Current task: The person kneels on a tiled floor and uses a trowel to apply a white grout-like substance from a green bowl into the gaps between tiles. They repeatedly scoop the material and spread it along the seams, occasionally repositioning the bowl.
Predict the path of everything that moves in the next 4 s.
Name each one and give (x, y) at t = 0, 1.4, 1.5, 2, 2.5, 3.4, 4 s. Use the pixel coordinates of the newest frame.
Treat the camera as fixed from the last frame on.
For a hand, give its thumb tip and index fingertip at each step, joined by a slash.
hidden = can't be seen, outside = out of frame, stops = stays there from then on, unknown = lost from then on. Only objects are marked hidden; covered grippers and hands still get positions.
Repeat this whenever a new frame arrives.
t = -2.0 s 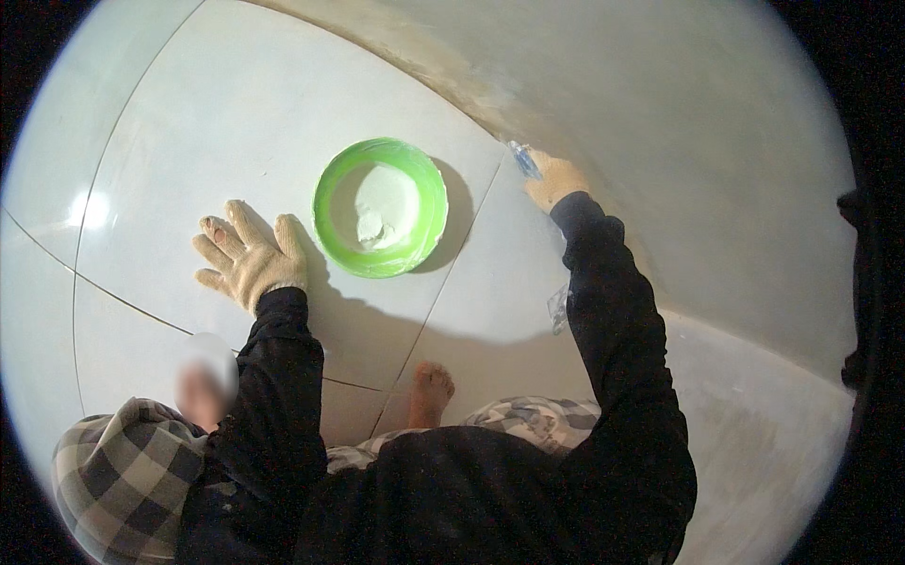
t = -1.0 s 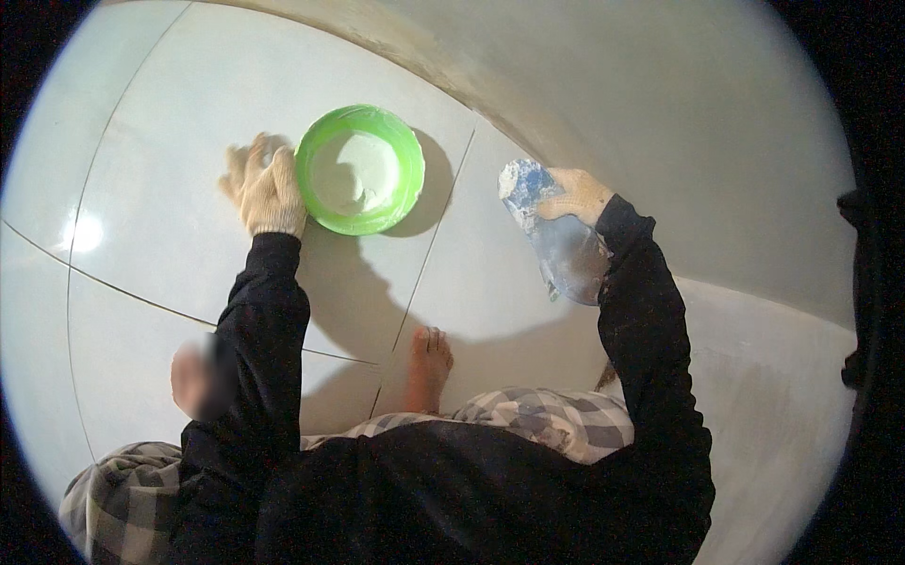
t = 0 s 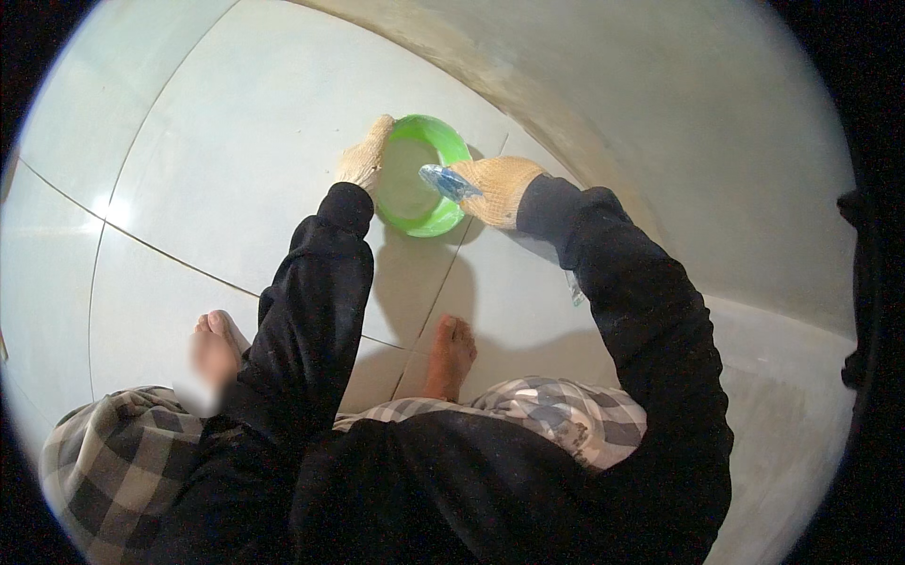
green plastic bowl: (420, 175) (392, 161) stops
blue and white flip-flop: (495, 215) (563, 205) (550, 198) (534, 203) (562, 203) (554, 167) (546, 152)
left hand: (379, 120)/(389, 142) (267, 178)/(233, 171) (271, 191)/(229, 175) stops
right hand: (459, 197)/(455, 185) (551, 172)/(556, 156) (545, 165)/(552, 147) (536, 183)/(537, 158) (559, 199)/(571, 182) (567, 173)/(545, 153) (549, 162)/(540, 138)

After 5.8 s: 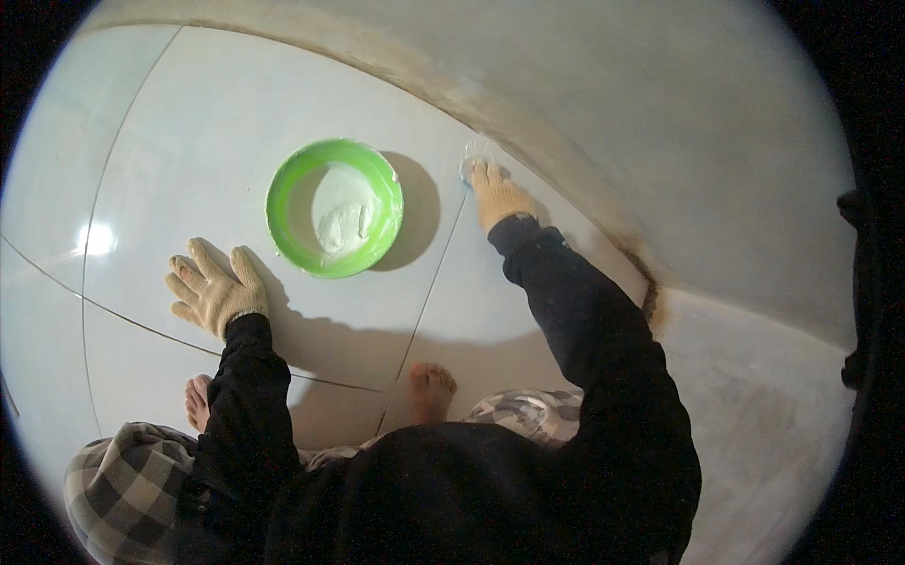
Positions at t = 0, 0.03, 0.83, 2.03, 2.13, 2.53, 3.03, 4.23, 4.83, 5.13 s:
green plastic bowl: (334, 208) (334, 208) (334, 208) (334, 208) (334, 208) (334, 208) (334, 208) (359, 201) (392, 204) (397, 202)
blue and white flip-flop: (471, 188) (473, 194) (482, 194) (489, 230) (516, 257) (506, 163) (495, 282) (451, 197) (464, 241) (465, 263)
left hand: (234, 254)/(189, 243) (234, 254)/(189, 243) (236, 253)/(192, 242) (238, 252)/(193, 240) (237, 253)/(193, 241) (236, 254)/(193, 242) (232, 234)/(207, 230) (346, 140)/(344, 145) (402, 149)/(398, 147) (406, 154)/(401, 154)
right hand: (483, 186)/(478, 163) (487, 192)/(480, 170) (503, 207)/(480, 193) (496, 231)/(487, 206) (496, 227)/(493, 200) (508, 174)/(495, 154) (473, 259)/(464, 241) (455, 203)/(431, 179) (425, 229)/(434, 213) (420, 255)/(410, 234)

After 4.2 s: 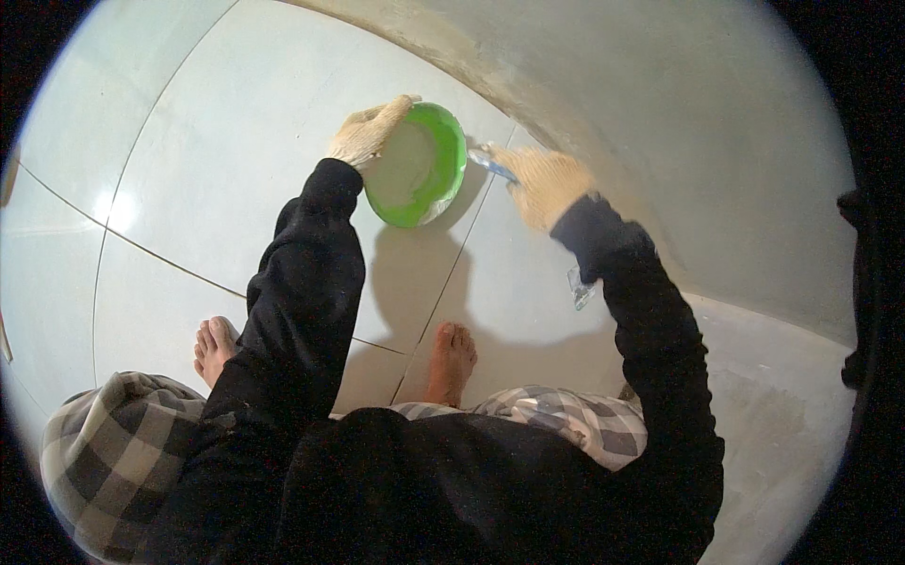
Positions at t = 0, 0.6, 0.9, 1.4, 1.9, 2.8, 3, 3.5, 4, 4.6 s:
green plastic bowl: (413, 164) (444, 173) (450, 172) (370, 146) (372, 137) stops
blue and white flip-flop: (506, 175) (511, 225) (509, 247) (564, 223) (530, 231) (508, 242) (537, 258) (519, 202) (521, 244) (545, 221)
left hand: (408, 100)/(403, 109) (464, 117)/(459, 117) (468, 123)/(462, 124) (298, 112)/(308, 119) (270, 163)/(231, 150) (272, 166)/(226, 153) (273, 166)/(228, 152) (268, 184)/(235, 157) stops
right hand: (510, 182)/(488, 154) (473, 205)/(485, 192) (464, 231)/(457, 210) (567, 184)/(563, 178) (528, 190)/(532, 178) (513, 250)/(501, 226) (524, 215)/(524, 201) (526, 220)/(510, 199) (546, 243)/(513, 222) (527, 195)/(522, 179)

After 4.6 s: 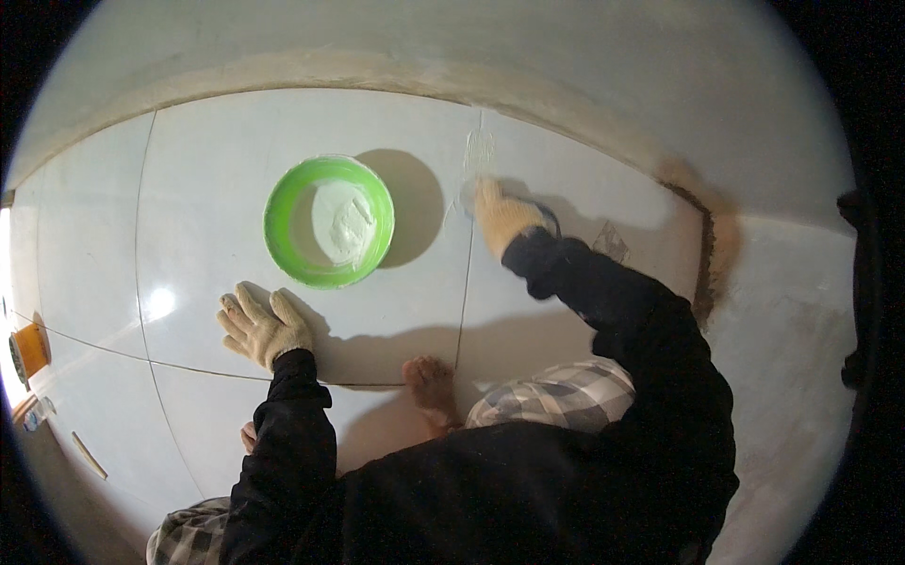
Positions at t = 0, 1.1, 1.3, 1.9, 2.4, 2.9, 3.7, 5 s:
green plastic bowl: (330, 222) (330, 222) (330, 222) (330, 222) (334, 223) (328, 247) (366, 238) (369, 244)
blue and white flip-flop: (516, 219) (488, 288) (496, 154) (500, 304) (491, 330) (485, 337) (430, 287) (459, 316)
left hand: (276, 296)/(237, 287) (275, 291)/(236, 283) (274, 291)/(237, 283) (270, 286)/(241, 278) (273, 228)/(278, 218) (250, 234)/(286, 215) (302, 204)/(318, 229) (298, 227)/(325, 229)
right hand: (489, 204)/(480, 187) (487, 270)/(467, 251) (498, 166)/(484, 144) (475, 295)/(470, 281) (507, 306)/(460, 280) (507, 320)/(449, 306) (445, 312)/(413, 285) (453, 312)/(430, 291)

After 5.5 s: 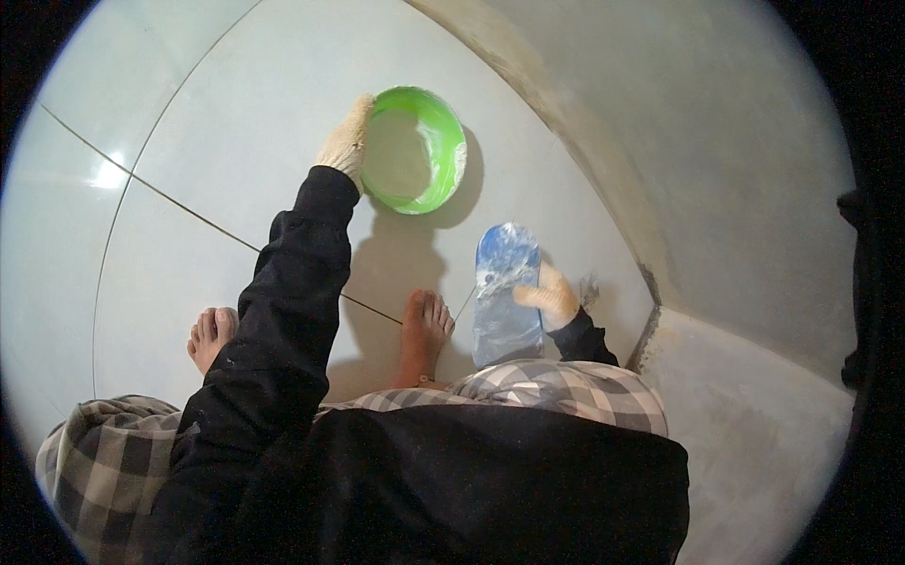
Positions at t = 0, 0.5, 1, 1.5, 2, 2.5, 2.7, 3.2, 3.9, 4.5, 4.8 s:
green plastic bowl: (412, 150) (411, 152) (417, 151) (434, 159) (413, 153) (412, 163) (411, 173) (421, 170) (421, 180) (416, 165) (430, 169)
blue and white flip-flop: (508, 297) (507, 247) (521, 243) (519, 242) (550, 247) (539, 229) (549, 188) (554, 139) (529, 151) (532, 182) (522, 214)
left hand: (361, 98)/(388, 110) (359, 96)/(383, 114) (369, 98)/(387, 116) (420, 104)/(409, 124) (368, 105)/(382, 110) (382, 104)/(383, 123) (367, 105)/(381, 126) (393, 108)/(383, 129) (396, 120)/(406, 131) (373, 103)/(393, 119) (413, 111)/(404, 129)
right hand: (514, 287)/(501, 264) (516, 259)/(496, 232) (515, 235)/(526, 208) (489, 223)/(496, 205) (534, 231)/(537, 206) (531, 212)/(538, 181) (546, 192)/(539, 161) (485, 147)/(461, 123) (531, 161)/(510, 128) (521, 180)/(513, 149) (516, 207)/(500, 179)

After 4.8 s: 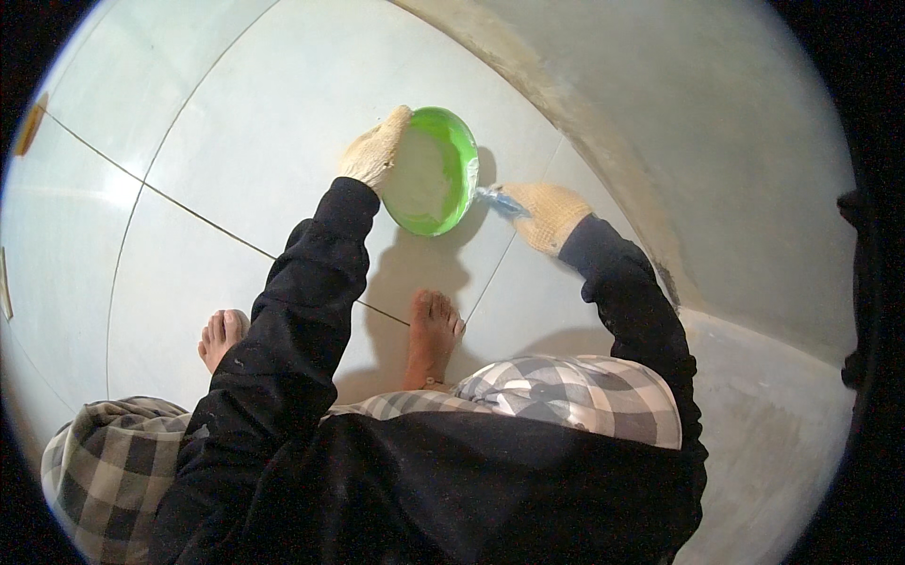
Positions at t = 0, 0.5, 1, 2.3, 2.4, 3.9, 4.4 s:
green plastic bowl: (428, 171) (450, 177) (458, 183) (389, 147) stops
blue and white flip-flop: (522, 213) (534, 199) (520, 204) (557, 247) (555, 247) (569, 300) (515, 284)
left hand: (404, 113)/(400, 132) (446, 122)/(444, 131) (461, 134)/(456, 135) (321, 115)/(332, 112) (321, 116)/(330, 112) (333, 116)/(335, 107) (331, 123)/(335, 109)
right hand: (516, 206)/(498, 178) (499, 192)/(492, 177) (503, 203)/(492, 177) (549, 240)/(556, 215) (547, 240)/(553, 214) (551, 266)/(543, 246) (521, 309)/(503, 275)

